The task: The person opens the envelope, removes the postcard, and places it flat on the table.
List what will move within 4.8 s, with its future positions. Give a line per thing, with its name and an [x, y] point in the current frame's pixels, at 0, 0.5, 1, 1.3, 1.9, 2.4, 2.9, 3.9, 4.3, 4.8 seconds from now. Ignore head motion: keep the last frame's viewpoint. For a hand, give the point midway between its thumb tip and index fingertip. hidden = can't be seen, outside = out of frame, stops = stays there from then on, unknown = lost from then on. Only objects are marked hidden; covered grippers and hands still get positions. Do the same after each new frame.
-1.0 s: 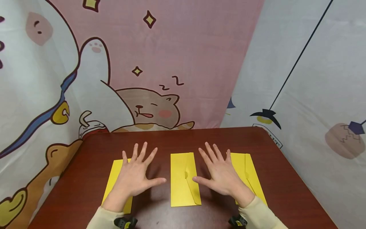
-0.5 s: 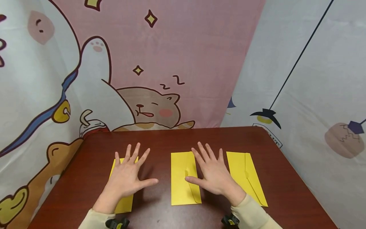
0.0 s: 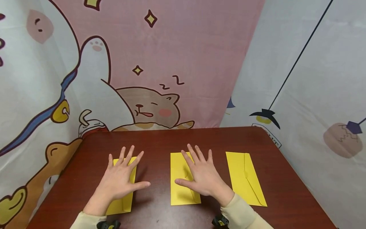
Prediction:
right hand: [183, 165] [173, 168] unknown

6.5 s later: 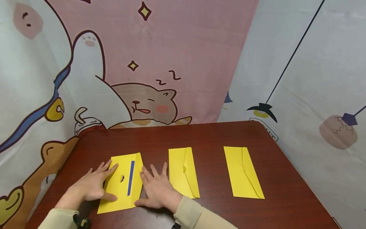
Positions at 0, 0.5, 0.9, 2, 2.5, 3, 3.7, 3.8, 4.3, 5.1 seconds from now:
left hand: [121, 182] [121, 182] [124, 178] [131, 173] [131, 172] stops

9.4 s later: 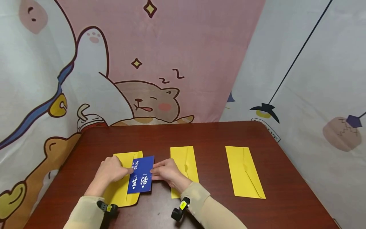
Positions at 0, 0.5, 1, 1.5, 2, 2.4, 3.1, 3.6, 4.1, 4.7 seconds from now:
blue postcard with white characters: [141, 175] [146, 170] [155, 165] [164, 160] [168, 163] [163, 168] [154, 173] stops
left hand: [130, 171] [130, 172] [130, 173] [130, 173] [130, 173] [130, 172] [130, 171] [130, 171] [144, 158] unknown
right hand: [154, 170] [160, 166] [170, 161] [179, 156] [181, 158] [176, 163] [169, 169] [171, 167] [186, 166] [188, 172]

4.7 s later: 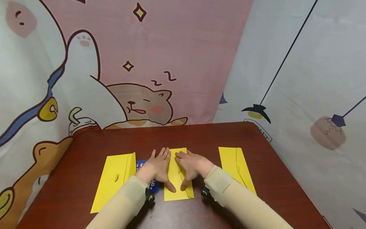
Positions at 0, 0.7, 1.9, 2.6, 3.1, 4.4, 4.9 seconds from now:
right hand: [181, 173] [192, 169] [197, 172] [192, 168] [191, 169] [200, 169] [202, 169]

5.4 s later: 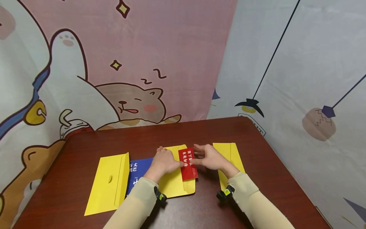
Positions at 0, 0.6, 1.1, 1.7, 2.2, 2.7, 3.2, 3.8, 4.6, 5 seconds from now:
red postcard with white characters: [187, 164] [187, 164] [189, 163] [195, 161] [201, 158] [206, 157] [205, 163] [202, 164] stops
right hand: [196, 154] [194, 159] [197, 158] [204, 156] [210, 154] [216, 152] [214, 158] [212, 161] [211, 161] [217, 156]

